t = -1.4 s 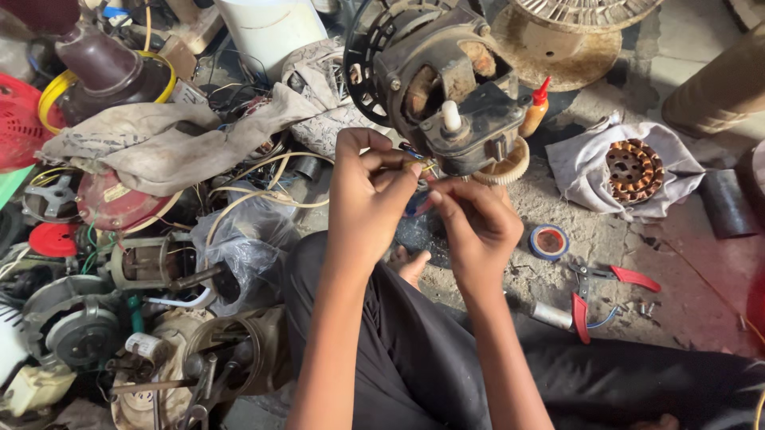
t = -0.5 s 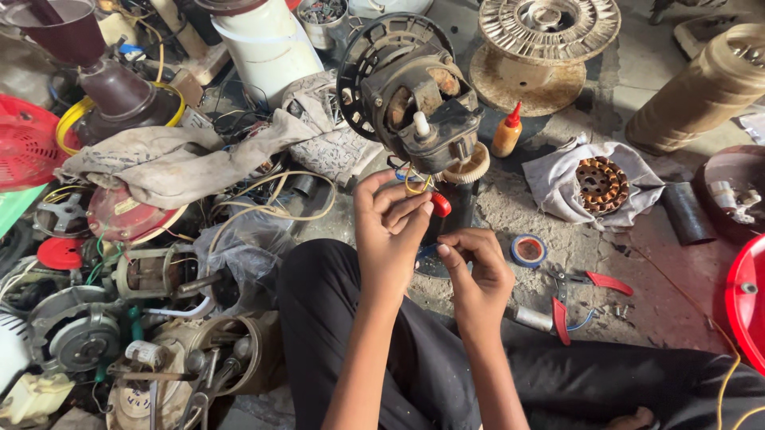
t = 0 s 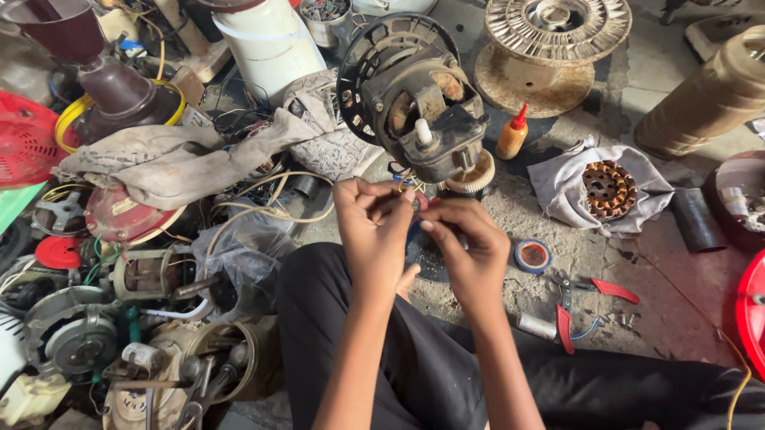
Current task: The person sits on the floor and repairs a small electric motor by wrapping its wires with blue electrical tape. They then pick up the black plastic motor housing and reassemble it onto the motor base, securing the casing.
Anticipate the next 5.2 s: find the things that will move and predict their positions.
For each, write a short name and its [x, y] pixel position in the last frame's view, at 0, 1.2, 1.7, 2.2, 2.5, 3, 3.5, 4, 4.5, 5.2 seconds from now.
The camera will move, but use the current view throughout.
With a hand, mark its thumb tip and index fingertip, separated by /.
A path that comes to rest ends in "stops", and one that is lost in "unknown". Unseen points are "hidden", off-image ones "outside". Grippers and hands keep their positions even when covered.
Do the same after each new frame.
strip of blue tape: [414, 229] [404, 208] [399, 202] [392, 206] [398, 202] [409, 197] [420, 192] [440, 195] [441, 202] [408, 227]
left hand: [408, 197]/[376, 191] [393, 185]/[361, 173] [390, 188]/[359, 177] [390, 188]/[362, 170] [407, 221]/[381, 204] [432, 220]/[404, 203] [419, 205]/[388, 202] [422, 212]/[401, 194] [443, 211]/[398, 184] [427, 213]/[391, 186]
right hand: [426, 226]/[429, 216] [413, 191]/[419, 182] [407, 188]/[423, 178] [408, 194]/[408, 178] [422, 193]/[429, 184] [439, 208]/[446, 197] [448, 217]/[441, 201] [450, 210]/[456, 202] [453, 229]/[447, 219] [437, 209]/[435, 193]

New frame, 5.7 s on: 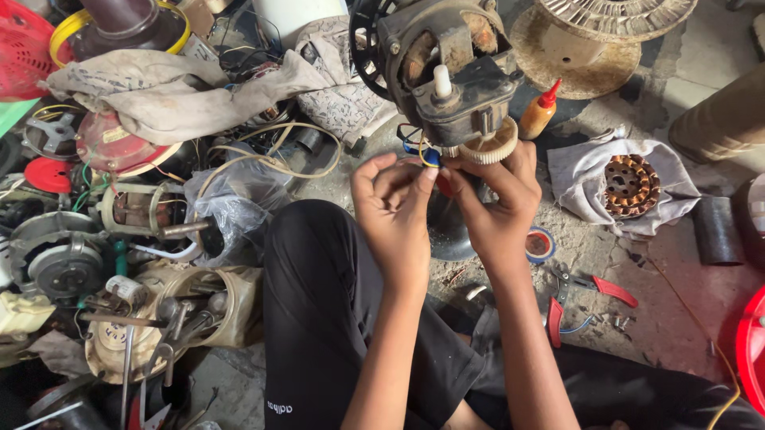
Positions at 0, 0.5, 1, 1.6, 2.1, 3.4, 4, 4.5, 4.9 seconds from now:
strip of blue tape: [430, 156] [425, 151] [434, 153] [419, 185] [424, 172] [457, 163] [440, 162] [424, 168] [435, 165]
left hand: [430, 172]/[394, 156] [428, 172]/[398, 153] [428, 175]/[398, 149] [421, 167]/[393, 153] [415, 172]/[385, 165] [436, 173]/[421, 152] [420, 165]/[394, 143] [417, 162]/[389, 144] [426, 174]/[395, 157]
right hand: [446, 173]/[455, 155] [448, 177]/[451, 163] [442, 168]/[454, 151] [443, 189]/[439, 174] [435, 177]/[443, 160] [461, 179]/[463, 155] [448, 177]/[450, 167] [436, 232]/[445, 196] [441, 190]/[427, 177]

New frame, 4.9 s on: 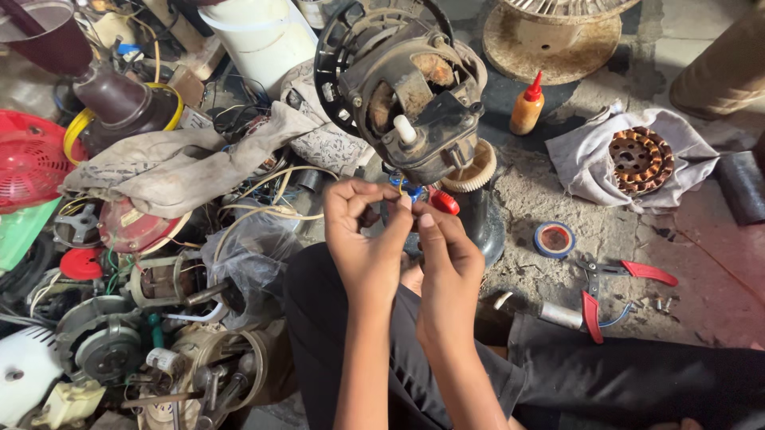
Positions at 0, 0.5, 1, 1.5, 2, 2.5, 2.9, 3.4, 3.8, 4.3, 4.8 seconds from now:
fan motor with wires on stand: [415, 100] [412, 99] [414, 96] [420, 103] [420, 95] [410, 103] [400, 96] [396, 98] [404, 101] [413, 99] [413, 99]
blue electrical tape roll: [553, 239] [553, 239] [553, 239] [553, 239] [553, 239] [553, 239] [553, 239] [553, 239] [553, 239] [553, 239] [519, 290]
left hand: [408, 202]/[374, 192] [409, 207]/[373, 192] [407, 206]/[374, 189] [408, 207]/[375, 189] [404, 200]/[371, 185] [391, 211]/[363, 194] [293, 198]/[297, 197] [306, 196]/[309, 194] [316, 195]/[314, 196] [310, 201]/[309, 199] [477, 304]/[475, 282]
right hand: [425, 216]/[410, 205] [427, 199]/[411, 195] [434, 198]/[420, 194] [431, 199]/[398, 194] [435, 213]/[427, 208] [423, 196]/[412, 191] [418, 187]/[404, 184] [414, 192]/[405, 187] [423, 191]/[411, 188] [465, 233]/[466, 233] [537, 303]/[518, 301]

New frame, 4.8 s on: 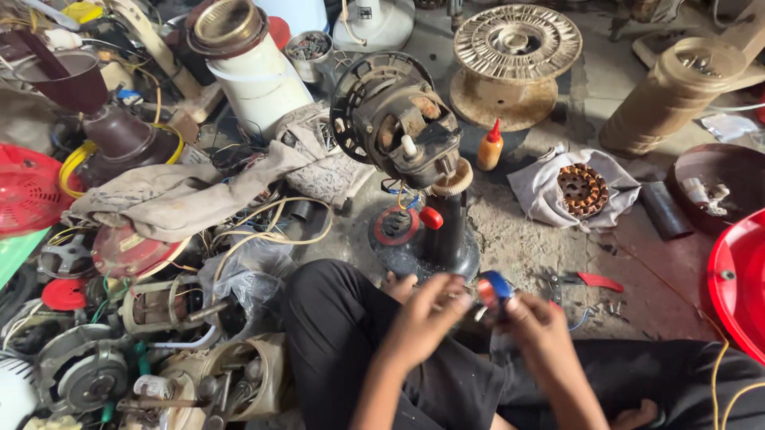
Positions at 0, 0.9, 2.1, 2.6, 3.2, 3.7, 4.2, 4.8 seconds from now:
blue electrical tape roll: [494, 290] [485, 302] [486, 304] [473, 293] [479, 296] [471, 313] [488, 329] [584, 294]
strip of blue tape: hidden hidden hidden hidden hidden hidden [452, 313] [494, 342]
left hand: [462, 297]/[458, 280] [479, 296]/[472, 280] [482, 298]/[475, 281] [462, 294]/[460, 277] [461, 290]/[471, 287] [463, 296]/[466, 291] [423, 302]/[426, 301] [462, 391]/[434, 322]
right hand: [509, 300]/[494, 302] [486, 336]/[484, 316] [513, 314]/[521, 311] [499, 319]/[499, 319] [477, 322]/[479, 312] [461, 356]/[473, 324] [466, 320]/[483, 314] [547, 320]/[553, 293]

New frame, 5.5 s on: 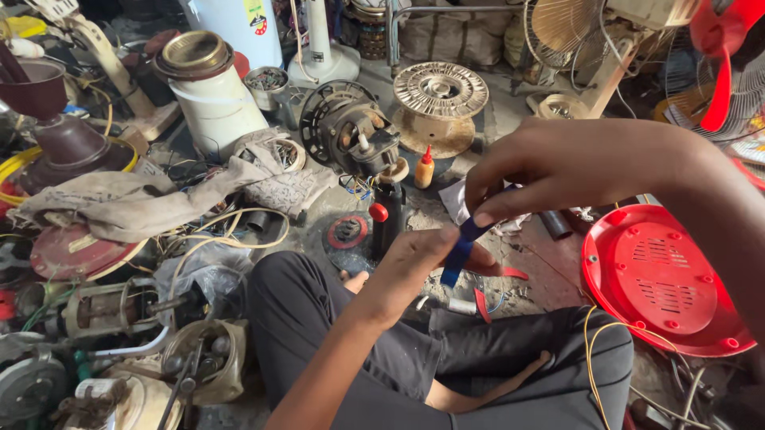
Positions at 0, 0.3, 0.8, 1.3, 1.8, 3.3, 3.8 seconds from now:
blue electrical tape roll: [488, 215] [494, 209] [504, 238] [521, 329] [533, 389] [471, 406] [471, 406]
strip of blue tape: [455, 260] [450, 262] [444, 286] [438, 309] [433, 332] [413, 290] [420, 305]
left hand: [448, 230]/[485, 260] [463, 226]/[487, 265] [501, 247]/[503, 275] [447, 339]/[442, 347] [395, 311]/[438, 322] [376, 278]/[423, 286] [404, 299]/[431, 276]
right hand: [475, 227]/[470, 223] [507, 228]/[495, 205] [515, 246]/[478, 218] [470, 351]/[465, 345] [487, 355]/[482, 342] [437, 294]/[447, 269] [434, 297]/[431, 294]

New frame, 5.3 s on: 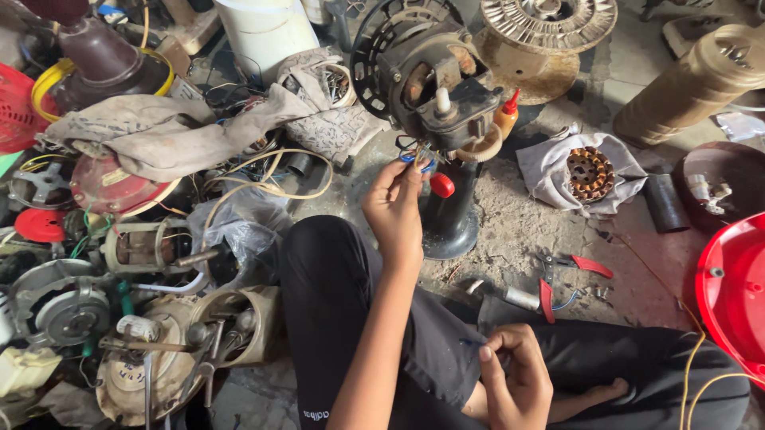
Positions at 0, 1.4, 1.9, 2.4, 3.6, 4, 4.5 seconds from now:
strip of blue tape: [471, 344] [463, 302] [460, 285] hidden [421, 177] [413, 174] [404, 170]
left hand: [419, 167]/[417, 161] [452, 189]/[441, 166] [427, 172]/[423, 160] [403, 158]/[405, 150] [414, 159]/[406, 177] [395, 171]/[397, 169] [432, 211]/[426, 203]
right hand: [482, 350]/[489, 347] [490, 295]/[491, 289] [477, 292]/[479, 287] [409, 210]/[414, 202] [431, 165]/[429, 153] [431, 168]/[429, 159] [433, 174]/[442, 162]

